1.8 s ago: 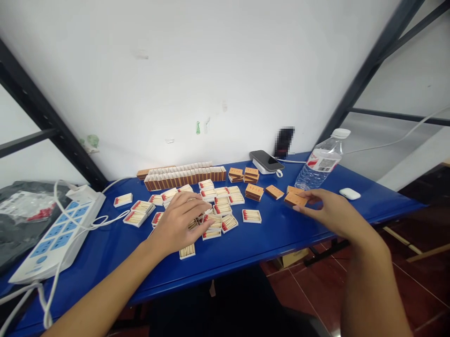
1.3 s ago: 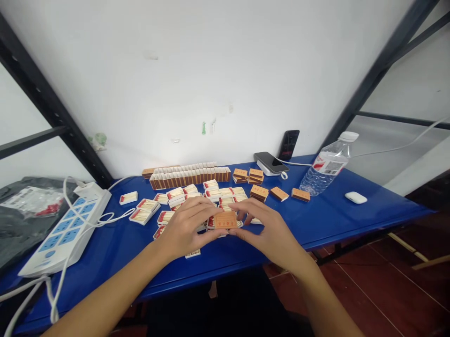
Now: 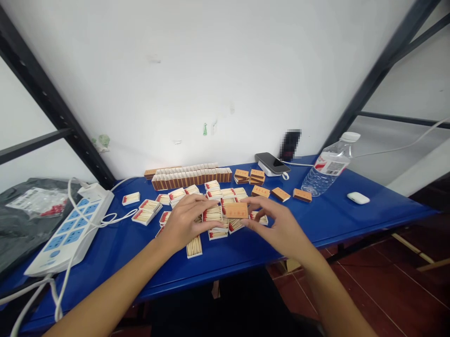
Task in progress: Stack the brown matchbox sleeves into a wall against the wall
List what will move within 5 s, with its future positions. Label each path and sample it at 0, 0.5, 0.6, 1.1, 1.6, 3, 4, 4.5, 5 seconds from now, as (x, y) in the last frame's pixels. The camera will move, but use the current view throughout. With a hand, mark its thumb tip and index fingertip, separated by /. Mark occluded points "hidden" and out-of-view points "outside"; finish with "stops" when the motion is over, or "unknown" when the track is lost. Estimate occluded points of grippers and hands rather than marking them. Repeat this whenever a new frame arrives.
brown matchbox sleeve: (236, 211) (280, 191) (280, 191) (280, 191) (280, 191) (280, 191) (280, 191) hidden hidden
brown matchbox sleeve: (302, 195) (302, 195) (302, 195) (304, 194) (303, 194) (243, 212) (279, 188) (276, 186) (276, 186)
left hand: (222, 226)/(220, 203) (227, 229)/(226, 210) (227, 229)/(226, 210) (226, 230)/(226, 209) (221, 220)/(221, 205) (225, 229)/(223, 205) (223, 227)/(222, 202) (159, 168)/(152, 164) (153, 181)/(138, 182)
right hand: (244, 218)/(240, 202) (280, 193)/(288, 190) (281, 194)/(291, 187) (298, 198)/(303, 191) (300, 197)/(308, 196) (249, 222)/(248, 205) (281, 189)/(292, 178) (261, 174)/(262, 168) (223, 179)/(223, 167)

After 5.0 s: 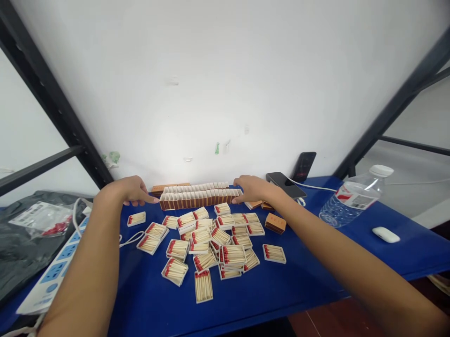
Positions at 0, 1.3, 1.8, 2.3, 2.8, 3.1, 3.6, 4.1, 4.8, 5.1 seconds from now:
first bunch of brown matchbox sleeves: (225, 197) hidden (225, 199) (226, 199) (234, 187) (241, 173) (244, 168) (238, 170) stops
left hand: (162, 204)/(146, 202) (173, 199)/(155, 208) (170, 199)/(155, 205) (168, 198)/(155, 203) (165, 192)/(155, 197) (180, 175)/(174, 171) (241, 182)/(233, 161) (237, 184)/(227, 180) (237, 184)/(231, 175) (239, 183)/(232, 174)

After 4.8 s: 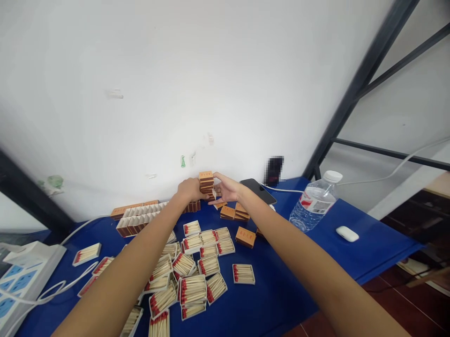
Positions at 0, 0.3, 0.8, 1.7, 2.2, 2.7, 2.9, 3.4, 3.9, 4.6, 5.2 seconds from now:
left hand: (209, 198)/(203, 188) (210, 197)/(204, 188) (212, 194)/(205, 187) (213, 195)/(206, 188) (217, 192)/(202, 189) (213, 197)/(205, 191) (210, 198)/(203, 191) (209, 197)/(202, 190) (210, 199)/(203, 190) (210, 193)/(201, 189) (211, 188)/(201, 187)
right hand: (209, 175)/(204, 183) (208, 176)/(205, 183) (209, 175)/(206, 183) (215, 170)/(217, 187) (219, 170)/(219, 182) (215, 203)/(219, 200) (210, 202)/(217, 200) (212, 195)/(215, 191) (214, 200)/(216, 194) (207, 190)/(216, 184) (213, 180)/(214, 177)

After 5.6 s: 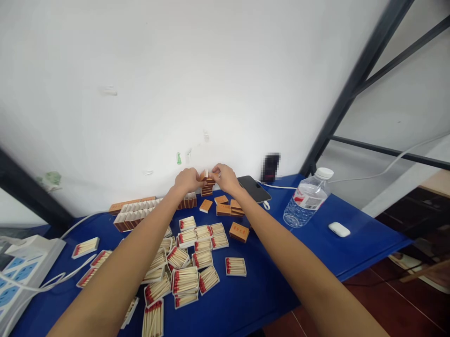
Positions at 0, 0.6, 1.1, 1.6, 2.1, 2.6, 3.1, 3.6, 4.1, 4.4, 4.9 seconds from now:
left hand: (206, 184)/(198, 184) (207, 179)/(200, 179) (203, 189)/(195, 188) (205, 192)/(196, 189) (207, 206)/(193, 202) (194, 214)/(195, 199) (173, 215)/(176, 201) (172, 208)/(176, 195) (184, 200)/(181, 188) (190, 198)/(189, 188) (193, 197)/(192, 182)
right hand: (210, 175)/(212, 172) (210, 181)/(212, 172) (208, 185)/(211, 175) (213, 195)/(218, 191) (220, 198)/(223, 194) (213, 200)/(214, 195) (195, 210)/(194, 199) (192, 208)/(194, 201) (192, 207)/(195, 205) (192, 209)/(198, 205) (193, 207)/(198, 199)

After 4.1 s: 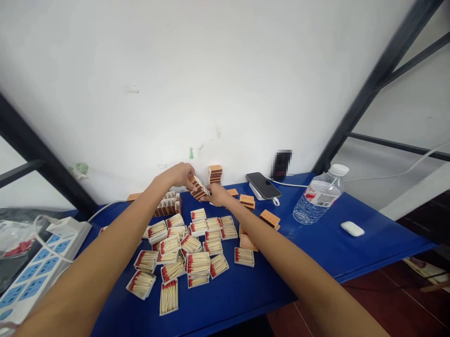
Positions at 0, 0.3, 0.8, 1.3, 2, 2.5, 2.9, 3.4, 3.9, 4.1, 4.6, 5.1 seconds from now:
second bunch of brown matchbox sleeves: (199, 189) (200, 187) (202, 186) (200, 186) (203, 183) (204, 180) stops
left hand: (195, 192)/(192, 181) (201, 191)/(200, 182) (204, 190)/(203, 176) (198, 197)/(182, 195) (202, 196)/(197, 190) (204, 191)/(199, 187) (204, 192)/(201, 184) (208, 186)/(197, 186) (208, 183)/(198, 183) (208, 185)/(196, 187) (203, 191)/(198, 192) (210, 180)/(195, 182)
right hand: (202, 199)/(205, 197) (202, 201)/(208, 198) (203, 200)/(208, 193) (202, 197)/(208, 194) (214, 194)/(218, 190) (217, 192)/(221, 188) (215, 191)/(219, 185) (213, 185)/(219, 181) (213, 181)/(221, 180) (214, 182)/(220, 180) (216, 191)/(218, 186) (213, 175)/(222, 178)

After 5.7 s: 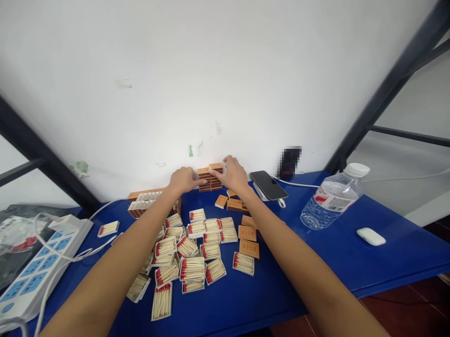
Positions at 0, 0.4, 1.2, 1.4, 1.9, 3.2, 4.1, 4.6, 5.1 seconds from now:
small stack of brown matchbox sleeves: (234, 205) (234, 205) (234, 205) (234, 205) (232, 201) (234, 198) (232, 185) (231, 183) (229, 179)
left hand: (208, 181)/(193, 183) (202, 180)/(188, 177) (222, 207)/(210, 200) (225, 209)/(213, 199) (222, 209)/(221, 194) (232, 206)/(224, 194) (204, 201)/(194, 200) (202, 196)/(193, 196) (205, 194)/(195, 195)
right hand: (211, 169)/(224, 162) (215, 164)/(225, 158) (232, 194)/(234, 181) (235, 196)/(231, 189) (234, 207)/(233, 198) (232, 186)/(234, 189) (234, 195)/(234, 183) (231, 193)/(235, 178) (228, 189)/(236, 181)

